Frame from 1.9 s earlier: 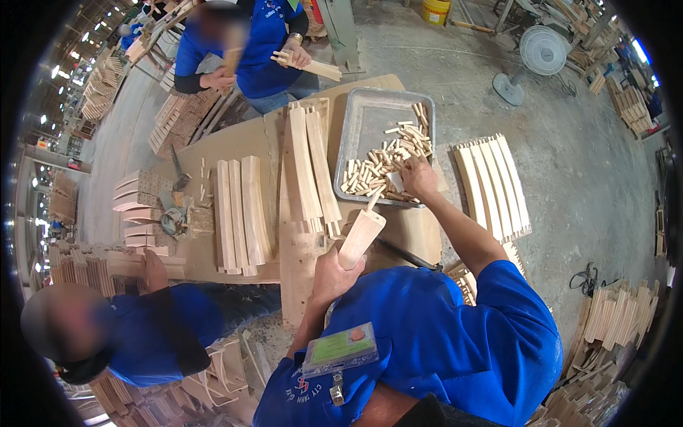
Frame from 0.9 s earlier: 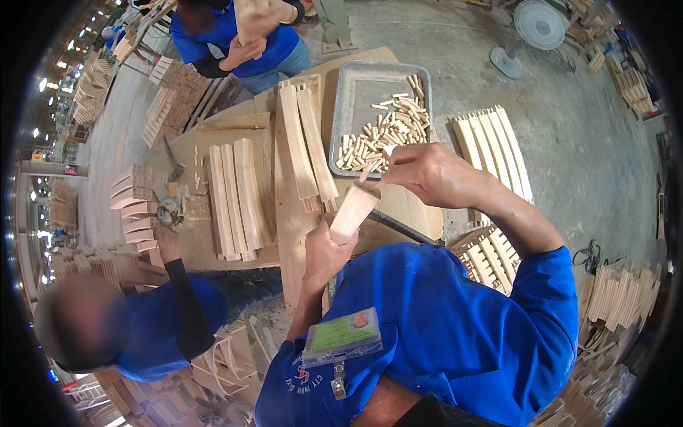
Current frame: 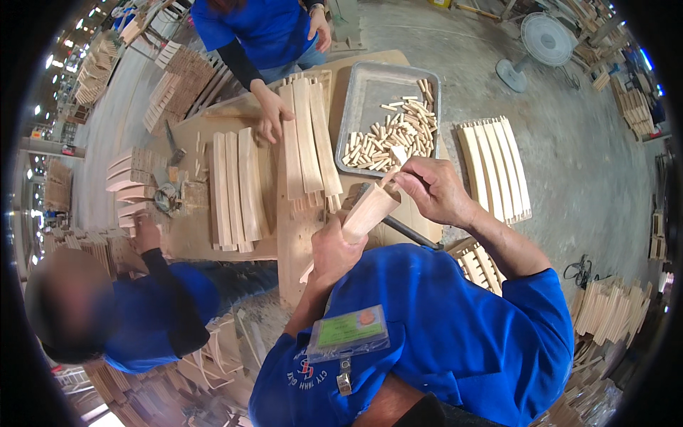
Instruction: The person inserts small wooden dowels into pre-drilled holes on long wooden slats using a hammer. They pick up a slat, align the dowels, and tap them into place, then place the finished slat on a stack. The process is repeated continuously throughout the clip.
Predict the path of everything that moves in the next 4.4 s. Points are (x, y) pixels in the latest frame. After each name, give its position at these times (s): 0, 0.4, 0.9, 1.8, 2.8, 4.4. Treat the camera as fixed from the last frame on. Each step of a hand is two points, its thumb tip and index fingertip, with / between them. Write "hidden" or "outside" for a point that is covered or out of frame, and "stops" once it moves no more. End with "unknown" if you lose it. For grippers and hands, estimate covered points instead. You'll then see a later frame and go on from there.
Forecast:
curved wooden slat: (366, 215) (321, 175) (309, 159) (295, 133) (298, 140) (317, 154)
small wooden dowel: (394, 187) (329, 112) (271, 111) hidden hidden hidden
pair of curved wooden slats: hidden hidden hidden (334, 133) (329, 137) (371, 156)
left hand: (362, 230)/(349, 217) (346, 189)/(329, 174) (344, 184)/(335, 142) (305, 174)/(285, 162) (307, 147)/(296, 151) (324, 175)/(355, 144)
right hand: (399, 179)/(402, 180) (385, 179)/(380, 183) (356, 213)/(340, 183) (333, 140)/(338, 137) (329, 141)/(336, 137) (373, 159)/(354, 151)

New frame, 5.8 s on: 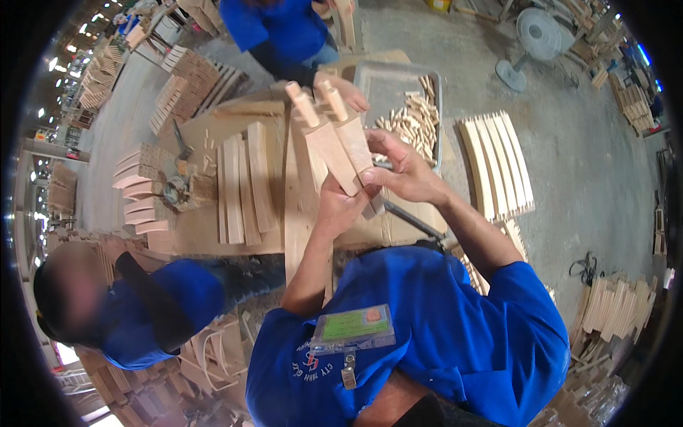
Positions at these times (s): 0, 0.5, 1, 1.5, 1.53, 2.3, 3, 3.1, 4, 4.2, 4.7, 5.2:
black rubber mallet: (403, 216) (384, 199) (426, 215) (594, 140) (601, 146) (532, 125) (434, 159) (448, 166) (481, 307) (481, 301) (442, 277) (465, 258)
pair of curved wooden slats: (344, 155) (314, 192) (355, 182) (378, 181) (382, 181) (387, 186) (399, 202) (402, 207) (362, 171) (365, 166) (370, 168) (376, 162)
left hand: (375, 183)/(365, 163) (359, 204)/(351, 189) (380, 195)/(371, 171) (398, 198)/(382, 164) (401, 199)/(384, 163) (402, 205)/(385, 164) (408, 211)/(399, 172) (411, 212)/(401, 173) (380, 179)/(359, 155) (384, 172)/(366, 153) (388, 178)/(371, 155) (397, 171)/(377, 143)
right hand: (364, 173)/(357, 137) (391, 215)/(396, 205) (419, 216)/(416, 223) (551, 180)/(531, 158) (530, 184)/(518, 161) (500, 186)/(494, 161) (447, 196)/(452, 187) (460, 187)/(466, 177) (426, 243)/(415, 271) (423, 245)/(419, 268) (439, 249)/(431, 263) (481, 237)/(452, 253)

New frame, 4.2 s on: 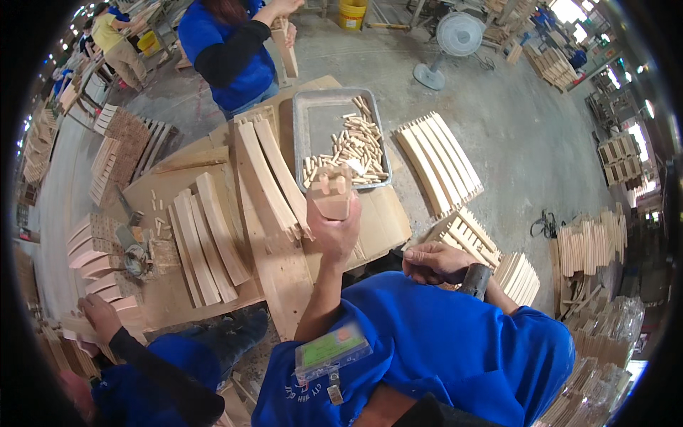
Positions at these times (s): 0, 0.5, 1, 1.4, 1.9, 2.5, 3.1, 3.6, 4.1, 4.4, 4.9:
black rubber mallet: (473, 280) (424, 276) (441, 251) (456, 175) (502, 127) (404, 185) (467, 115) (494, 104) (397, 171) (463, 157) (475, 194)
pair of curved wooden slats: (332, 193) (337, 194) (342, 187) (344, 191) (367, 191) (369, 194) (373, 197) (361, 195) (357, 198) (319, 185) (418, 226)
left hand: (351, 195)/(330, 181) (356, 199)/(335, 182) (364, 190)/(340, 169) (363, 195)/(334, 174) (378, 195)/(351, 172) (385, 196)/(359, 171) (383, 200)/(358, 179) (375, 199)/(348, 178) (375, 202)/(347, 185) (347, 196)/(327, 181) (333, 189)/(366, 188)
right hand: (405, 250)/(408, 272) (413, 253)/(408, 267) (450, 227)/(427, 251) (451, 196)/(455, 204) (500, 163)/(467, 163) (426, 205)/(433, 189) (449, 161)/(454, 159) (436, 162)/(435, 158) (405, 196)/(419, 189) (450, 174)/(453, 185) (463, 252)/(455, 207)

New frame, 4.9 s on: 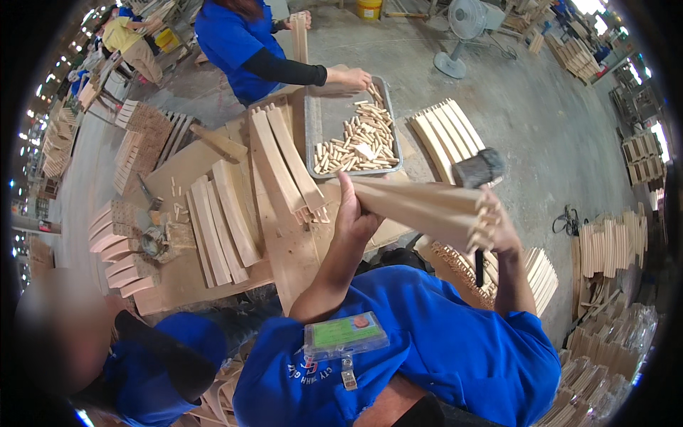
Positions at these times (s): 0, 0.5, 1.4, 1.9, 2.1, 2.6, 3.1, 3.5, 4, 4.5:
black rubber mallet: (478, 176) (401, 160) (371, 153) (362, 124) (398, 139) (498, 254) (465, 313) (473, 291) (476, 281) (468, 261)
pair of curved wooden slats: (422, 209) (372, 189) (351, 183) (363, 189) (366, 191) (469, 198) (424, 163) (423, 168) (429, 163) (429, 163)
left hand: (338, 172)/(373, 171) (348, 207)/(375, 219) (369, 202)/(353, 168) (376, 210)/(362, 179) (376, 215)/(362, 188) (474, 201)/(494, 198) (430, 168)/(436, 166) (424, 170)/(434, 154) (428, 161)/(421, 166) (303, 152)/(293, 148)
right hand: (464, 237)/(459, 190) (372, 210)/(377, 161) (390, 170)/(400, 164) (378, 158)/(385, 153) (412, 157)/(415, 164) (497, 247)/(487, 255) (464, 308)/(457, 312) (471, 287)/(464, 293) (471, 278)/(465, 284) (463, 257)/(462, 265)

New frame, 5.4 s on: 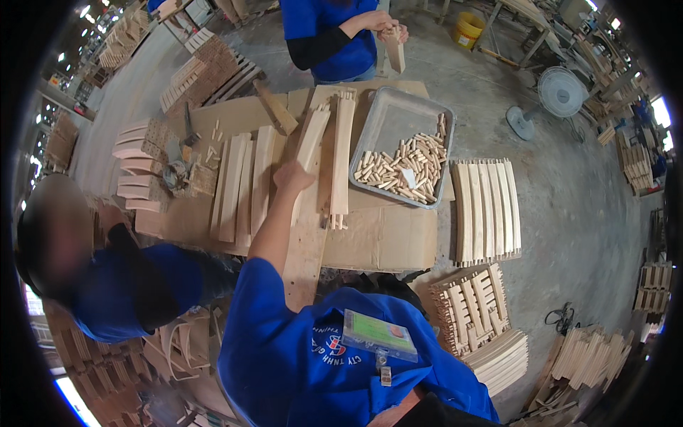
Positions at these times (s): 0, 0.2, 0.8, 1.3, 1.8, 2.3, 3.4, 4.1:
black rubber mallet: hidden hidden (448, 303) (471, 280) (622, 273) (535, 251) (506, 208) (416, 240)
pair of curved wooden slats: (305, 155) (302, 152) (289, 162) (367, 196) (362, 212) (381, 218) (383, 223) (397, 223)
left hand: (310, 177)/(298, 168) (308, 169)/(294, 164) (323, 201)/(316, 168) (374, 231)/(371, 208) (382, 234)/(371, 207) (397, 238)/(387, 212) (392, 241)/(386, 210) (402, 242)/(398, 206)
right hand: (438, 316)/(435, 324) (437, 316)/(434, 324) (441, 303)/(439, 310) (464, 279)/(460, 285) (584, 295)/(550, 259) (444, 288)/(451, 260) (489, 266)/(465, 254) (421, 270)/(426, 255)

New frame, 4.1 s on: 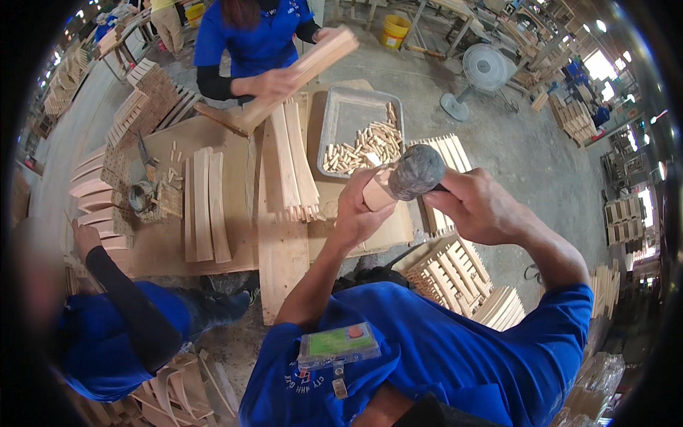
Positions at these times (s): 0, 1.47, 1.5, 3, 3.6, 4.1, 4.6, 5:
black rubber mallet: (419, 174) (441, 101) (458, 93) (502, 186) (418, 180) (389, 190) (391, 166) (392, 166)
pair of curved wooden slats: (381, 190) (371, 189) (374, 188) (360, 177) (373, 210) (360, 223) (355, 186) (355, 184)
left hand: (391, 205)/(381, 172) (385, 199)/(361, 173) (385, 199)/(360, 172) (321, 144)/(330, 141) (346, 196)/(366, 191) (334, 201)/(359, 200) (377, 207)/(352, 182) (372, 195)/(343, 170)
right hand: (432, 196)/(430, 187) (440, 142)/(436, 139) (444, 136)/(438, 133) (482, 199)/(488, 191) (390, 227)/(406, 177) (368, 236)/(381, 187) (362, 203)/(378, 166) (372, 206)/(383, 179)

